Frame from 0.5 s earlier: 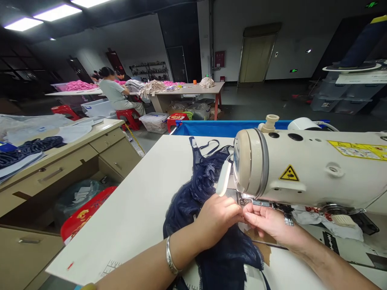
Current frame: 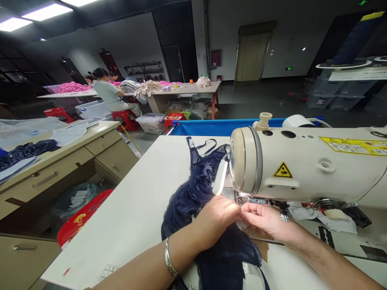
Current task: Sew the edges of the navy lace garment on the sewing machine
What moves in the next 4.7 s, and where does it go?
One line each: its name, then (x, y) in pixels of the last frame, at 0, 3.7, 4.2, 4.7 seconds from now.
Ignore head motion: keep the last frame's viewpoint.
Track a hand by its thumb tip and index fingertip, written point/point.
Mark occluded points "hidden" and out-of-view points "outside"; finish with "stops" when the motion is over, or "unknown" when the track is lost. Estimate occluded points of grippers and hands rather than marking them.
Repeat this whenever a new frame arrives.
left hand: (242, 219)/(239, 219) outside unknown

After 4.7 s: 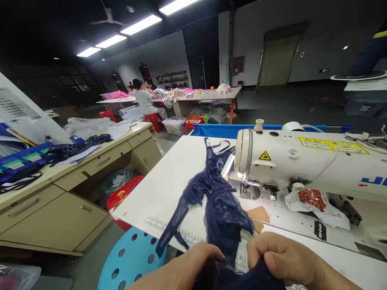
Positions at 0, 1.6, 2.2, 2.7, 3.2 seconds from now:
navy lace garment: (242, 278) (236, 215) stops
left hand: outside/(226, 268) (231, 191)/(238, 185) (230, 184)/(237, 174) (231, 185)/(234, 182) (235, 193)/(242, 189)
right hand: (269, 264)/(261, 281) (250, 195)/(245, 195) (258, 198)/(251, 191) (259, 199)/(248, 193) (265, 200)/(250, 194)

